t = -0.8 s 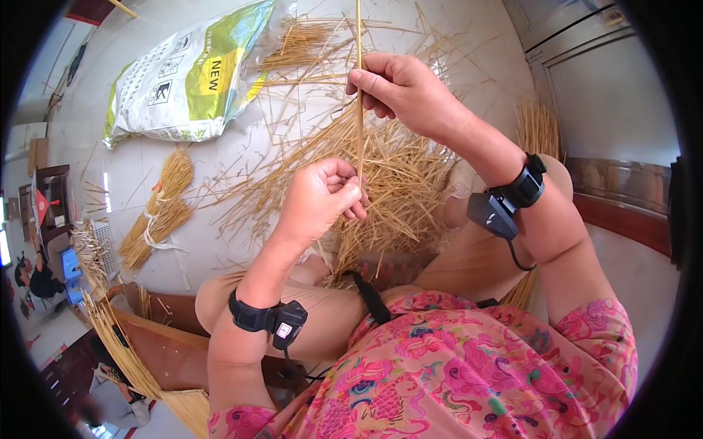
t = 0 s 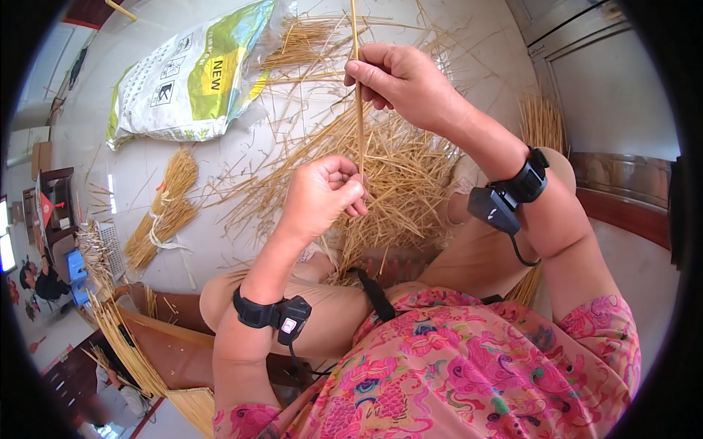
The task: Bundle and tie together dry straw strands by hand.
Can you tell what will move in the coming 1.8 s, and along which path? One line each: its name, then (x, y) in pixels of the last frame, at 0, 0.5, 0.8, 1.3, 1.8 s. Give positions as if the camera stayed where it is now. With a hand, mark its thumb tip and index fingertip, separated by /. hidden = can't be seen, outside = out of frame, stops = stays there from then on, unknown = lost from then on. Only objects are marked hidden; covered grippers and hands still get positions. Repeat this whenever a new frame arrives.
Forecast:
left hand: (359, 179)/(362, 180) (351, 170)/(354, 171) (356, 170)/(359, 167) (353, 171)/(356, 172) (350, 167)/(358, 167)
right hand: (348, 68)/(351, 87) (359, 56)/(356, 76) (364, 51)/(358, 73) (359, 60)/(353, 78) (363, 50)/(347, 71)

